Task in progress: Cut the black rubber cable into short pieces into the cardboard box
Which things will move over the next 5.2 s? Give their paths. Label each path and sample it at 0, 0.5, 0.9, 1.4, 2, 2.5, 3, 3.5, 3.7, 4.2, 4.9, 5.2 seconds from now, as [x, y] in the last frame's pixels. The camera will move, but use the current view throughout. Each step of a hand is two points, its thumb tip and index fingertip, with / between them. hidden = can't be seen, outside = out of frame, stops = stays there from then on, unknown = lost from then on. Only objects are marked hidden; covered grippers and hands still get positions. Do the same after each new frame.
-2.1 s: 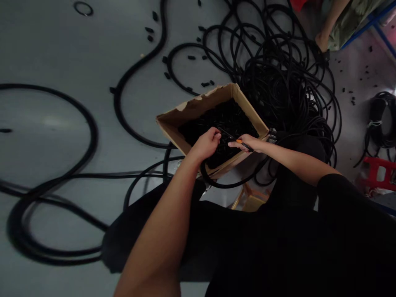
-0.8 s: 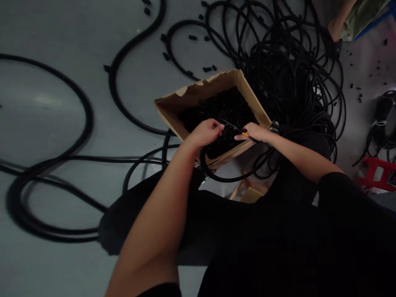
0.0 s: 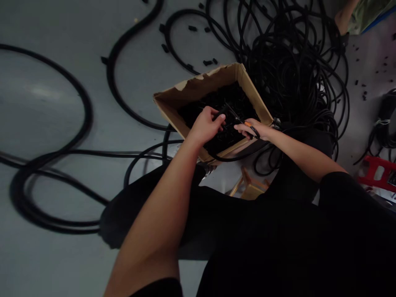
long black rubber cable: [220, 112] [222, 115] [225, 119] [223, 116] [220, 113] [218, 112] [219, 115] [219, 114] [221, 116] [220, 113] [222, 115] [223, 118]
left hand: [226, 120]/[218, 115] [225, 122]/[221, 119] [228, 125]/[224, 122] [226, 122]/[223, 119] [223, 117]/[222, 110] [222, 115]/[223, 114] [220, 119]/[223, 121] [221, 117]/[223, 123] [227, 119]/[227, 124] [227, 117]/[225, 114] [225, 121]/[225, 114] [229, 122]/[228, 117]
right hand: [226, 130]/[239, 133] [222, 127]/[236, 132] [225, 127]/[238, 131] [225, 124]/[237, 120] [224, 127]/[236, 124] [223, 127]/[237, 125] [226, 130]/[237, 127] [226, 128]/[237, 124] [228, 133]/[236, 127] [225, 125]/[236, 124] [224, 127]/[239, 125] [223, 129]/[239, 127]

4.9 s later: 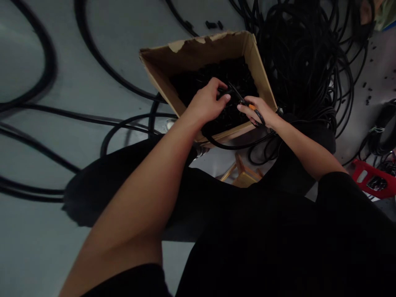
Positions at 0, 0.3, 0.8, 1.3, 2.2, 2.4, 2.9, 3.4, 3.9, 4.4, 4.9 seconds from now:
scissors with orange and black handles: [246, 102] [246, 105] [245, 106] [247, 106] [245, 107] [245, 107] [244, 109] [243, 109] [243, 111] [245, 109] [246, 105]
left hand: [227, 100]/[228, 92] [232, 102]/[231, 96] [229, 101]/[230, 100] [225, 97]/[226, 98] [230, 104]/[230, 99] [231, 103]/[232, 99] [230, 103]/[232, 99] [229, 101]/[227, 96] [230, 104]/[229, 99] [233, 102]/[227, 92] [231, 95]/[224, 92]
right hand: [226, 106]/[243, 107] [225, 109]/[242, 110] [227, 108]/[242, 110] [230, 111]/[239, 110] [230, 114]/[237, 112] [229, 113]/[237, 111] [225, 111]/[238, 112] [225, 112]/[239, 112] [228, 114]/[240, 115] [227, 113]/[238, 112] [228, 106]/[238, 109]

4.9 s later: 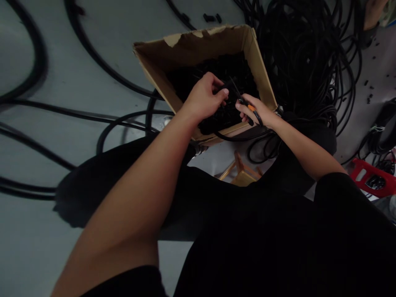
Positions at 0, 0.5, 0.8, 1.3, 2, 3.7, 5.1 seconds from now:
scissors with orange and black handles: [246, 102] [244, 102] [244, 101] [244, 103] [243, 105] [229, 107] [264, 112]
long black rubber cable: [223, 87] [225, 89] [226, 91] [224, 91] [225, 95] [222, 97] hidden
left hand: [229, 92]/[223, 89] [232, 93]/[226, 90] [233, 99]/[226, 92] [232, 98]/[230, 91] [229, 102]/[228, 94] [228, 102]/[223, 99] unknown
right hand: [227, 104]/[237, 106] [226, 104]/[235, 107] [225, 101]/[235, 107] [225, 105]/[235, 108] [221, 106]/[237, 110] [227, 110]/[230, 111] [253, 118]/[256, 107]

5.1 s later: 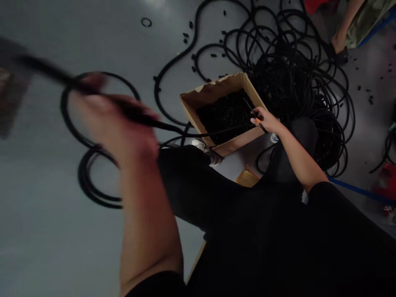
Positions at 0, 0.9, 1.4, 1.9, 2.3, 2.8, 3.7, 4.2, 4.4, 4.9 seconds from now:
scissors with orange and black handles: [256, 116] [244, 113] [244, 113] [241, 109] [241, 108] [240, 105] [241, 105] [241, 105] [241, 106] [242, 110]
long black rubber cable: hidden [222, 105] [230, 110] [227, 106] [225, 105] [227, 106] [224, 102] [225, 101] [225, 101] [226, 104]
right hand: [247, 121]/[250, 114] [236, 119]/[236, 112] [235, 121]/[238, 115] [227, 113]/[237, 113] [226, 110]/[234, 113] [227, 107]/[236, 111] [228, 108]/[236, 111] [227, 111]/[239, 111] [227, 111]/[239, 112] [228, 116]/[238, 116]

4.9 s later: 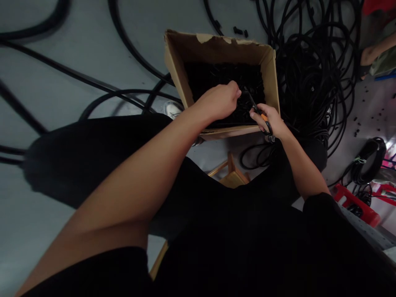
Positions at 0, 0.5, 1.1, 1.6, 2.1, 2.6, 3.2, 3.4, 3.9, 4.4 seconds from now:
long black rubber cable: [240, 92] [242, 101] [241, 95] [241, 94] [241, 96] [242, 98] [240, 92] [240, 92] [244, 92] [243, 93]
left hand: [242, 98]/[241, 94] [243, 108]/[242, 106] [245, 102]/[243, 96] [243, 103]/[245, 96] [244, 103]/[244, 95] [242, 104]/[245, 97] [244, 98]/[245, 93] [242, 98]/[243, 92] [245, 98]/[245, 96] [245, 98]/[246, 102]
right hand: [240, 112]/[251, 114] [238, 115]/[251, 117] [240, 109]/[247, 111] [234, 109]/[240, 107] [233, 109]/[239, 108] [235, 110]/[241, 111] [233, 105]/[247, 112] [231, 102]/[248, 110] [232, 104]/[245, 109] [238, 110]/[250, 112]

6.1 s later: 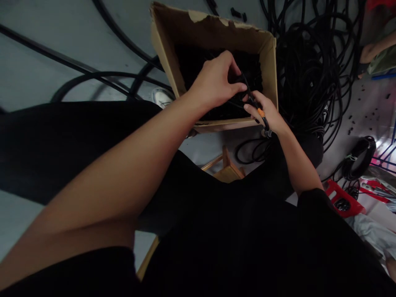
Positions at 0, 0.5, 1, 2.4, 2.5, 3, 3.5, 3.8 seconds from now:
long black rubber cable: [238, 79] [238, 77] [239, 78] [242, 84] [243, 84] [244, 88] [246, 89] [244, 84]
left hand: [242, 87]/[240, 79] [241, 85]/[237, 76] [244, 88]/[241, 78] [247, 94]/[242, 91] [247, 93]/[241, 92] [247, 96]/[245, 95] [250, 99]/[246, 98] [249, 93]/[245, 96]
right hand: [236, 105]/[243, 103] [236, 101]/[244, 102] [236, 101]/[244, 103] [230, 99]/[243, 102] [230, 98]/[244, 102] [233, 102]/[244, 101] [230, 105]/[239, 97] [231, 104]/[242, 101]

